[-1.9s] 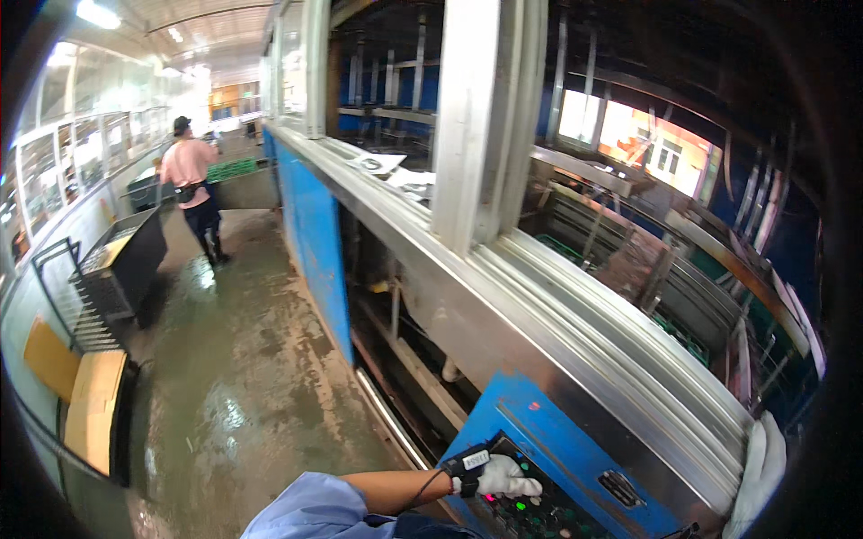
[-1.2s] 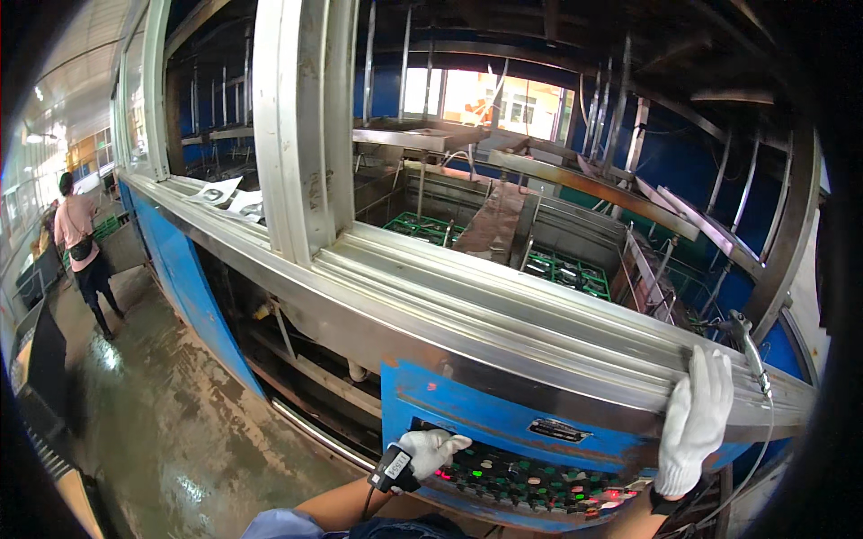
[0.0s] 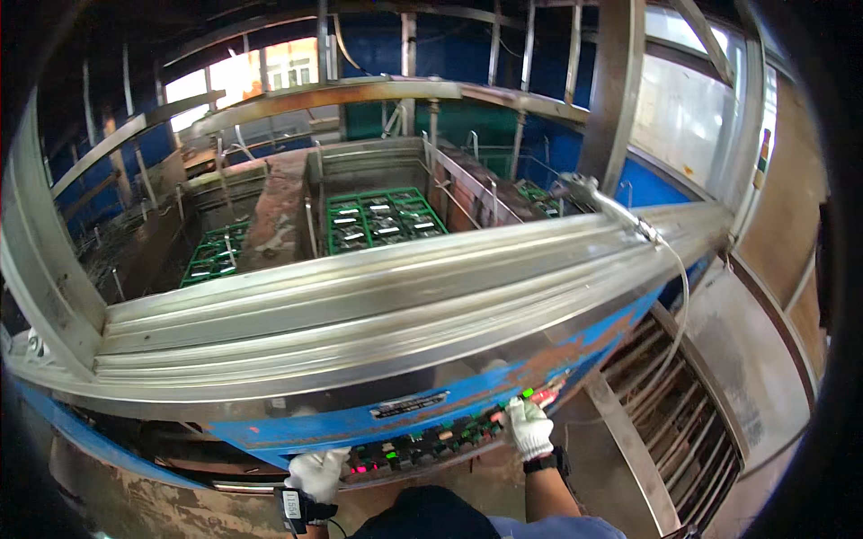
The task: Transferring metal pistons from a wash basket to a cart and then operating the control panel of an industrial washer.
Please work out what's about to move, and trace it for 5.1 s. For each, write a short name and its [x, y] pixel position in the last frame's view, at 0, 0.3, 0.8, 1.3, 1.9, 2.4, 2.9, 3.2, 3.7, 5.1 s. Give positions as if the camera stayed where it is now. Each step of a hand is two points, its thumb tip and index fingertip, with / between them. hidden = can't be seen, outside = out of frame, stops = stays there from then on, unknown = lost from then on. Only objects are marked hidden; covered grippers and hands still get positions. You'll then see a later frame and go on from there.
left hand: [339, 448]/[342, 452] [350, 446]/[350, 456] [358, 447]/[361, 441] [362, 440]/[368, 433] [365, 436]/[365, 425] [366, 435]/[366, 430] [371, 441]/[367, 443] [368, 443]/[364, 438] [359, 443]/[360, 440] [365, 453]/[351, 446]
right hand: [511, 400]/[505, 418] [517, 399]/[513, 417] [519, 404]/[523, 395] [519, 403]/[529, 396] [515, 406]/[528, 398] [520, 407]/[531, 399] [524, 407]/[529, 400] [517, 402]/[521, 398] [519, 404]/[523, 396] [519, 399]/[522, 413]

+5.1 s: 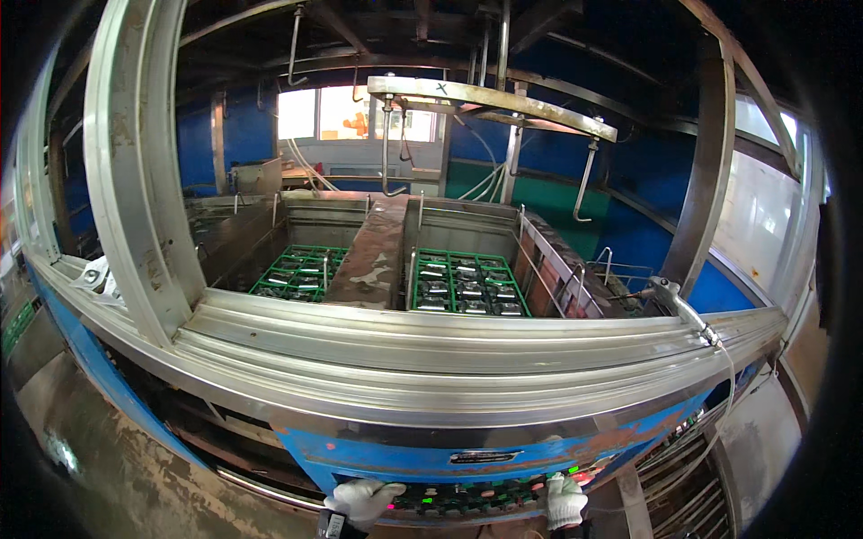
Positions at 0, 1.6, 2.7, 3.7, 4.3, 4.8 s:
metal air blow gun with hose: [684, 310] [676, 294] hidden hidden hidden hidden
left hand: [401, 492]/[389, 482] [558, 465]/[554, 468] [508, 451]/[503, 435] [518, 419]/[509, 427] [519, 422]/[507, 424] [506, 442]/[512, 427]
right hand: [556, 477]/[554, 490] [680, 307]/[684, 311] outside outside outside outside

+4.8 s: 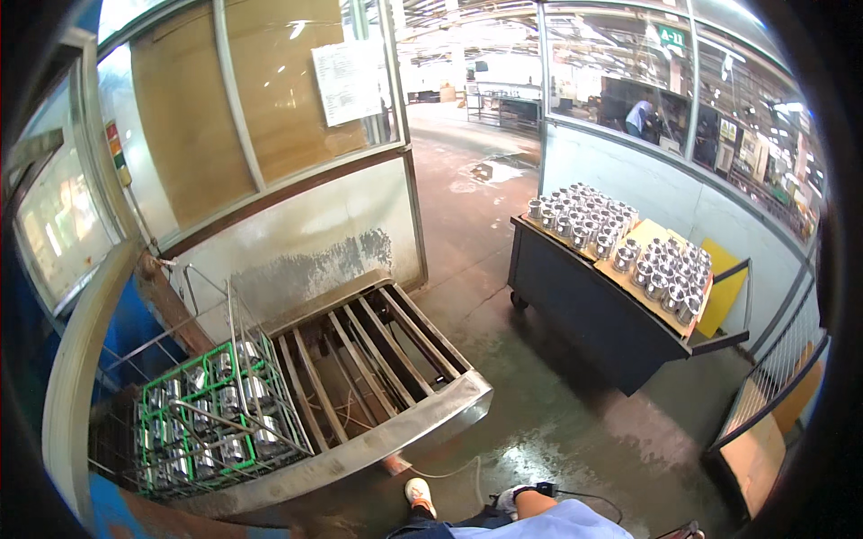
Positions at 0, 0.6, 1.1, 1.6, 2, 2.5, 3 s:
metal air blow gun with hose: hidden hidden hidden hidden hidden [478, 490] [370, 443]
right hand: [502, 513]/[501, 512] [502, 516]/[506, 517] [486, 513]/[494, 518] [511, 515]/[517, 515] [512, 514]/[516, 513] [482, 500]/[486, 496] [361, 451]/[376, 448]

